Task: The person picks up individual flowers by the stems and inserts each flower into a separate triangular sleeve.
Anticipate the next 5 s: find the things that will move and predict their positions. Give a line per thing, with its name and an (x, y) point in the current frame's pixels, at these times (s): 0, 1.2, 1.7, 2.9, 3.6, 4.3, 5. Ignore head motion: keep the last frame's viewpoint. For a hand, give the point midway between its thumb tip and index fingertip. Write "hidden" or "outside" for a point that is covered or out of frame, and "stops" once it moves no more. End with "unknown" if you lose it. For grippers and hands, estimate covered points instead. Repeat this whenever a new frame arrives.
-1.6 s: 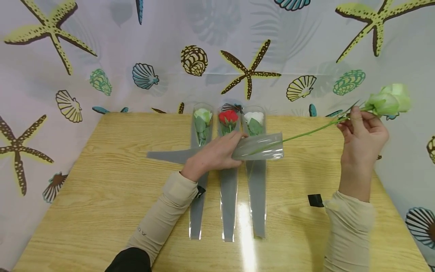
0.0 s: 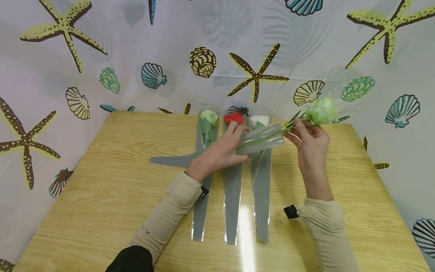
pale green long-stemmed rose: (321, 112) (308, 111) (310, 110) (301, 115) (297, 115) (288, 114) (288, 114)
left hand: (250, 142) (244, 135) (242, 132) (241, 130) (241, 129) (242, 130) (240, 126)
right hand: (293, 120) (283, 124) (283, 123) (279, 128) (279, 124) (274, 125) (290, 121)

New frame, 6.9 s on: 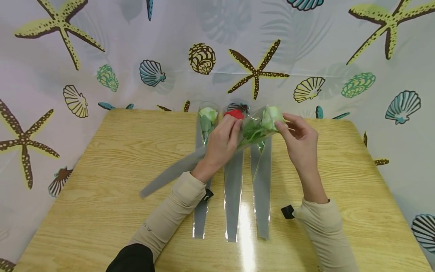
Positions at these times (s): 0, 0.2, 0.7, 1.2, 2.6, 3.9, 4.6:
pale green long-stemmed rose: (271, 119) (267, 119) (264, 116) (260, 120) (254, 130) (259, 116) hidden
clear and grey triangular flower sleeve: (240, 140) (239, 140) (235, 138) (235, 141) (235, 146) (217, 142) hidden
left hand: (241, 125) (240, 125) (235, 122) (236, 123) (239, 126) (213, 146) unknown
right hand: (276, 120) (274, 120) (272, 120) (266, 123) (266, 129) (264, 125) unknown

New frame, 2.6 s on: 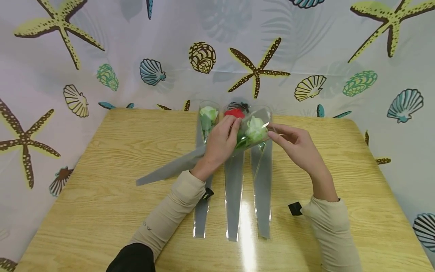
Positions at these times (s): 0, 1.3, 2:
pale green long-stemmed rose: (255, 129) (260, 115) hidden
clear and grey triangular flower sleeve: (235, 145) (218, 141) hidden
left hand: (240, 125) (214, 145) unknown

